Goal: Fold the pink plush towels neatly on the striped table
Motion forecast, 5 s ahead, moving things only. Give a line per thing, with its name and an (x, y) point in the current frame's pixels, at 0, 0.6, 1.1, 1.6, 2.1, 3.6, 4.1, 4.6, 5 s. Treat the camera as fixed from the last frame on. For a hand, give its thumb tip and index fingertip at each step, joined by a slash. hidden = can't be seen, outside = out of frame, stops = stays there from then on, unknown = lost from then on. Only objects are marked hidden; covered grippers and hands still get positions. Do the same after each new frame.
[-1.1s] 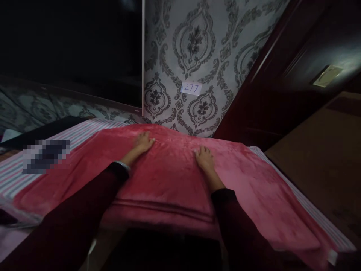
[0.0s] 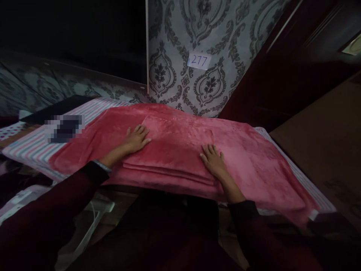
folded pink plush towel: (173, 145) (173, 145) (173, 145) (173, 145) (173, 145) (187, 140) (182, 144) stops
left hand: (152, 139)/(153, 131) (169, 161)/(173, 149) (161, 172)/(165, 158) (176, 183)/(182, 167) (152, 159)/(151, 146) (154, 94)/(154, 92) (156, 116)/(157, 118) unknown
right hand: (199, 154)/(199, 145) (184, 163)/(185, 151) (190, 178)/(187, 166) (186, 173)/(184, 162) (202, 174)/(202, 163) (240, 110)/(238, 112) (217, 134)/(215, 132) (211, 132)/(213, 130) (197, 132)/(199, 127)

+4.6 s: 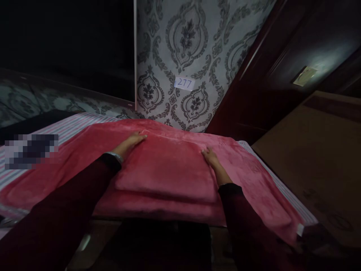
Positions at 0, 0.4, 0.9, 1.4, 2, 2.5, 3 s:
right hand: (200, 149)/(202, 147) (186, 149)/(188, 144) (186, 150)/(189, 145) (179, 156)/(180, 148) (184, 191)/(184, 176) (187, 177)/(184, 166) (189, 174)/(186, 165)

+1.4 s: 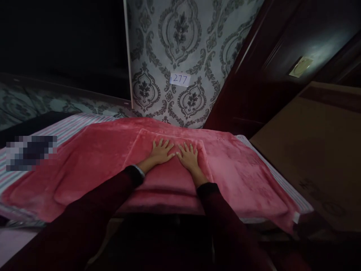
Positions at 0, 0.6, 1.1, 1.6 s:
left hand: (175, 153)/(174, 143) (157, 180)/(162, 164) (173, 184)/(177, 168) (164, 175)/(171, 164)
right hand: (177, 152)/(179, 144) (184, 185)/(183, 171) (186, 172)/(183, 161) (188, 169)/(185, 160)

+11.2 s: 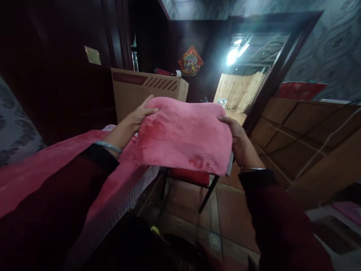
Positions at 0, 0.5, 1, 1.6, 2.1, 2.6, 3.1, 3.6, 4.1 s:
folded pink plush towel: (185, 135) (209, 143) (208, 142) (204, 145) stops
left hand: (158, 110)/(153, 98) (188, 124)/(184, 118) (187, 124)/(184, 118) (209, 136)/(205, 125) (208, 138)/(203, 127) (206, 138)/(202, 127) (206, 137)/(204, 126) (203, 132)/(201, 122) (198, 140)/(193, 126)
right hand: (223, 117)/(219, 117) (230, 132)/(227, 133) (229, 132)/(225, 130) (207, 131)/(208, 126) (207, 133)/(209, 128) (204, 126)/(202, 125) (214, 128)/(213, 132) (214, 127)/(214, 128) (198, 126)/(198, 128)

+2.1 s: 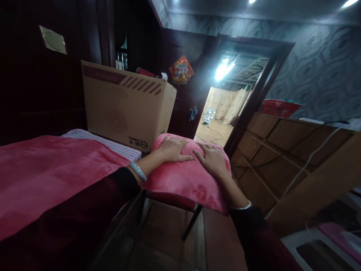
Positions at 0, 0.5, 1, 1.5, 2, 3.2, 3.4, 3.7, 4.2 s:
left hand: (194, 159)/(189, 143) (191, 158)/(188, 142) (192, 157)/(190, 141) (188, 150)/(187, 136) (182, 160)/(177, 140) (186, 149)/(181, 136) (188, 154)/(182, 137) (188, 157)/(185, 140) (189, 156)/(185, 140)
right hand: (194, 150)/(196, 144) (190, 142)/(189, 140) (202, 145)/(201, 148) (202, 144)/(202, 144) (183, 141)/(183, 142) (204, 146)/(203, 146) (200, 142)/(200, 138) (187, 140)/(187, 141) (205, 144)/(204, 146)

